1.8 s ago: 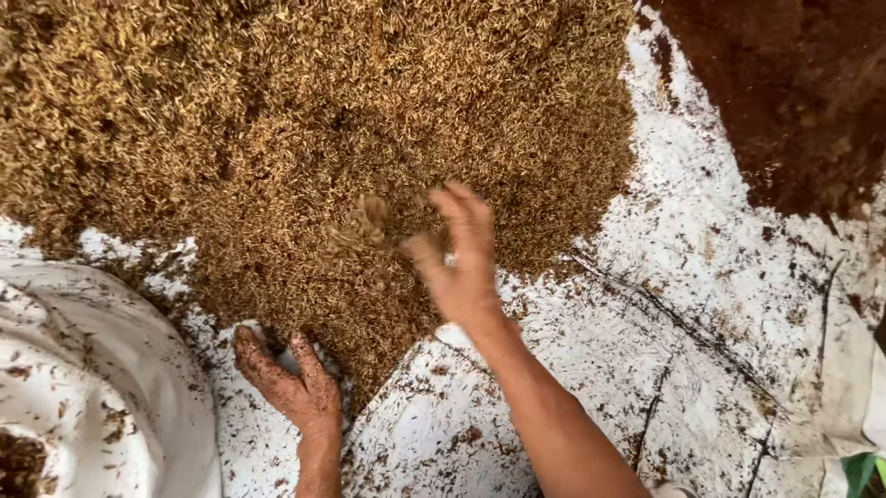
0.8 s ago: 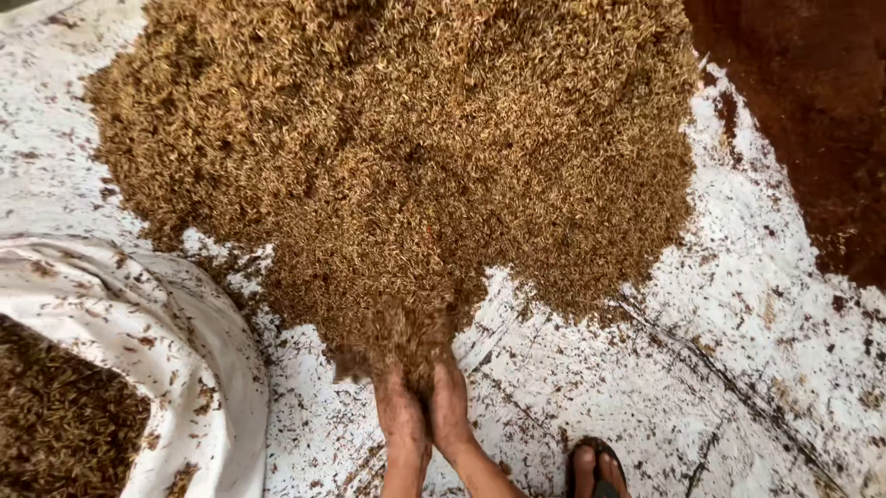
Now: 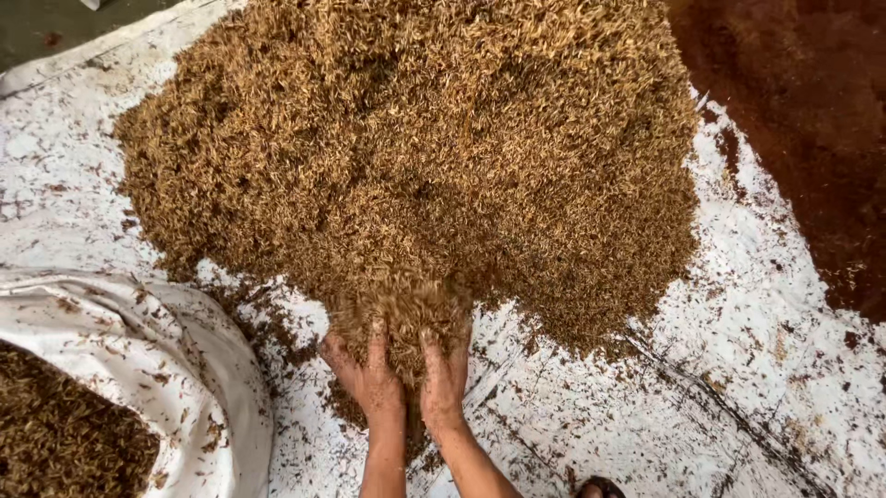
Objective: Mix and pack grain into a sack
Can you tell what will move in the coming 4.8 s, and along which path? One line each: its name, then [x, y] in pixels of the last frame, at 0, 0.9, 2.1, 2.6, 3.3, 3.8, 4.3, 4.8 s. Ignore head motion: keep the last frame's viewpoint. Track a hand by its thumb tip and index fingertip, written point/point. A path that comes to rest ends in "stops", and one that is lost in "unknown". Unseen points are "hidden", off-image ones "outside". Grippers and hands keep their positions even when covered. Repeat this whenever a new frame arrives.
brown rice husk grain mix: [415, 173] [426, 166] [442, 149] [322, 215] [286, 202] [397, 172] [410, 159] [413, 156]
left hand: [371, 330]/[339, 313] [321, 296]/[300, 284] [265, 271]/[202, 217] outside outside [364, 327]/[340, 292] [357, 247]/[325, 237] [343, 361]/[298, 316]
right hand: [432, 324]/[462, 311] [506, 300]/[519, 278] [338, 273]/[378, 210] outside outside [456, 347]/[464, 311] [425, 244]/[452, 214] [414, 356]/[433, 303]

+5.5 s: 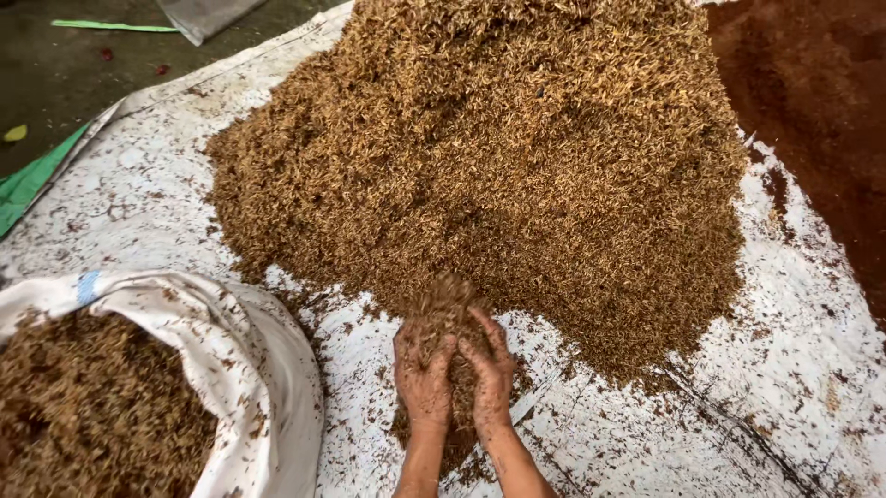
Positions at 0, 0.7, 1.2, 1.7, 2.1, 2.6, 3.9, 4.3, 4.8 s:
brown rice husk grain mix: [491, 187] [407, 252] [469, 229] [469, 192] [471, 184] [474, 193] [439, 182] [458, 195] [458, 195]
left hand: [444, 338]/[414, 320] outside [83, 436]/outside [458, 457]/[394, 388] [424, 347]/[374, 280] [407, 356]/[351, 316] outside outside [214, 346]/[178, 321]
right hand: [461, 342]/[470, 313] outside [208, 413]/[199, 371] [473, 382]/[478, 349] [452, 273]/[462, 253] [480, 321]/[493, 290] outside outside/[28, 328] [364, 468]/[335, 439]

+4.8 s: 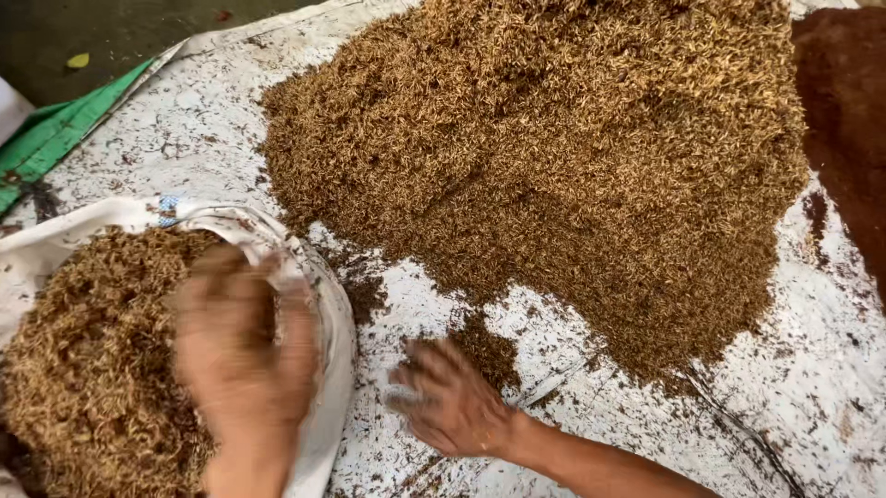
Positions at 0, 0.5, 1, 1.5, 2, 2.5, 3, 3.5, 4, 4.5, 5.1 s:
brown rice husk grain mix: [561, 173] [526, 138] [496, 128] [560, 115] [534, 141] [542, 149] [590, 130] [559, 146] [563, 157] [547, 152] [561, 153]
left hand: [304, 280]/[275, 251] [410, 352]/[377, 339] [404, 352]/[379, 338] [425, 217]/[389, 197] [479, 264]/[452, 253] [452, 205]/[395, 227] [447, 226]/[421, 234] [490, 209]/[442, 237] [478, 189]/[433, 205] [450, 190]/[435, 180] [448, 261]/[416, 239]
right hand: [405, 422]/[383, 391] [359, 279]/[342, 258] [339, 263]/[325, 251] [444, 192]/[449, 144] [472, 302]/[478, 266] [547, 247]/[545, 244] [544, 284]/[552, 250] [511, 220]/[503, 230] [534, 218]/[541, 219] [492, 211]/[513, 173] [567, 305]/[575, 288]

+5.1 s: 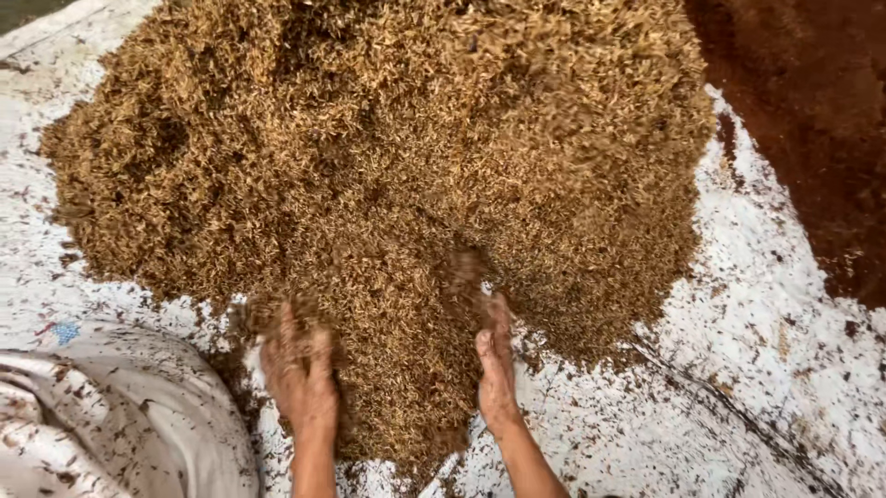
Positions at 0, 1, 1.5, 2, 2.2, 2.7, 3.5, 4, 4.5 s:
brown rice husk grain mix: [395, 187] [394, 181] [399, 179] [401, 192] [394, 185] [396, 182] [409, 180] [405, 180] [417, 184]
left hand: [316, 331]/[283, 296] [331, 213]/[296, 237] [373, 276]/[327, 230] [369, 343]/[357, 316] [344, 332]/[287, 276] [321, 336]/[282, 321] [376, 384]/[344, 331] [332, 304]/[291, 289] [337, 224]/[304, 236]
right hand: [483, 329]/[494, 294] [448, 236]/[456, 230] [396, 329]/[410, 248] [403, 361]/[405, 322] [434, 363]/[425, 295] [461, 318]/[461, 273] [388, 437]/[400, 365] [442, 318]/[442, 289] [377, 222]/[383, 218]

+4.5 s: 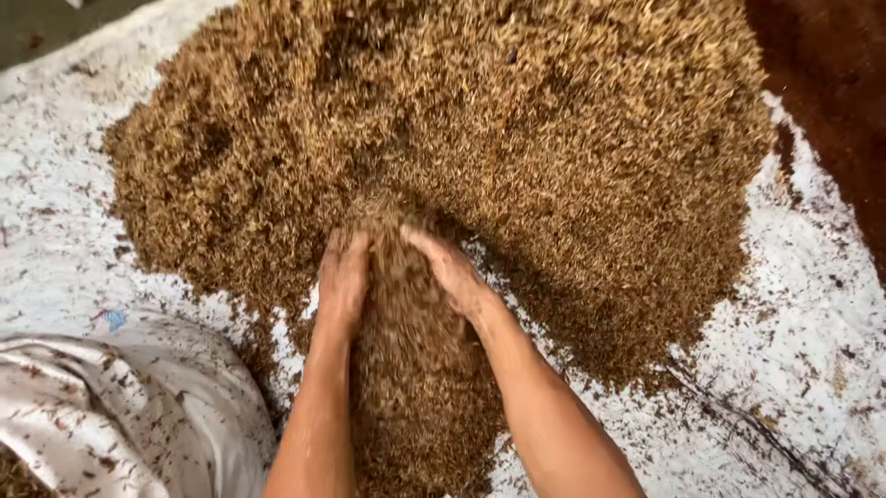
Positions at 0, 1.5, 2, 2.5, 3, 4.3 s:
brown rice husk grain mix: [450, 187] [418, 219] [424, 214] [440, 205] [452, 189] [355, 235]
left hand: [368, 224]/[336, 232] [416, 465]/[346, 427] [417, 448]/[320, 421] [367, 426]/[309, 394] [422, 406]/[389, 387] outside
right hand: [408, 224]/[414, 218] [492, 442]/[480, 408] [447, 394]/[454, 343] [465, 403]/[487, 341] [440, 408]/[458, 360] outside

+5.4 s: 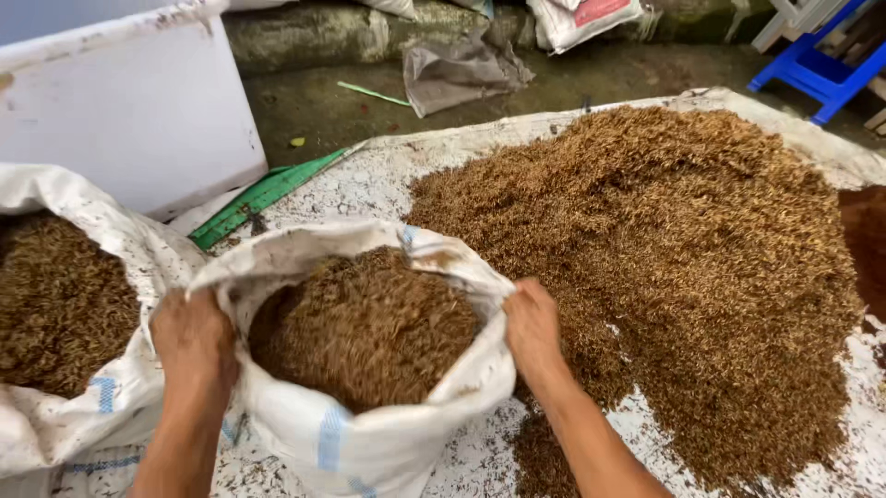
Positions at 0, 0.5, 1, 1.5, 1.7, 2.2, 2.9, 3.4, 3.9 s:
white woven sack with blue stripes: [363, 353] [354, 350] [361, 346] [330, 339] stops
brown rice husk grain mix: [651, 277] [651, 277] [651, 277] [651, 277] [651, 277] [646, 275] [699, 273] [670, 265] [639, 255]
left hand: [196, 309]/[213, 314] [229, 345]/[234, 320] [244, 301]/[253, 310] [364, 292]/[326, 256] [562, 335]/[540, 308] [567, 319]/[525, 330] [589, 243]/[532, 251] [367, 264]/[329, 257] [313, 313]/[302, 286]
right hand: [506, 299]/[501, 309] [471, 282]/[469, 289] [329, 305]/[361, 252] [457, 340]/[445, 297] [625, 331]/[612, 324] [586, 331]/[587, 346] [624, 246]/[592, 268] [413, 302]/[430, 278] [384, 320]/[353, 263]

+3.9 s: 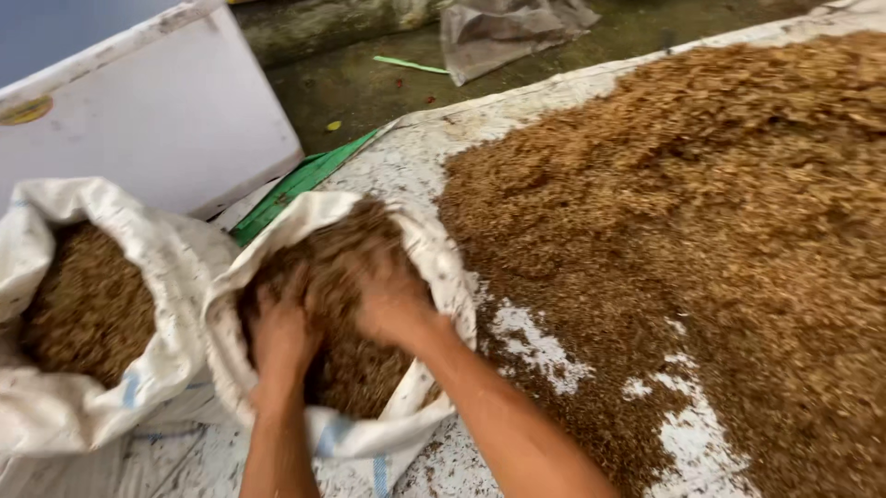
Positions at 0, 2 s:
brown rice husk grain mix: [692, 249] [704, 293]
left hand: [319, 307]/[311, 278] [523, 401]/[507, 369]
right hand: [376, 322]/[347, 259] outside/[554, 497]

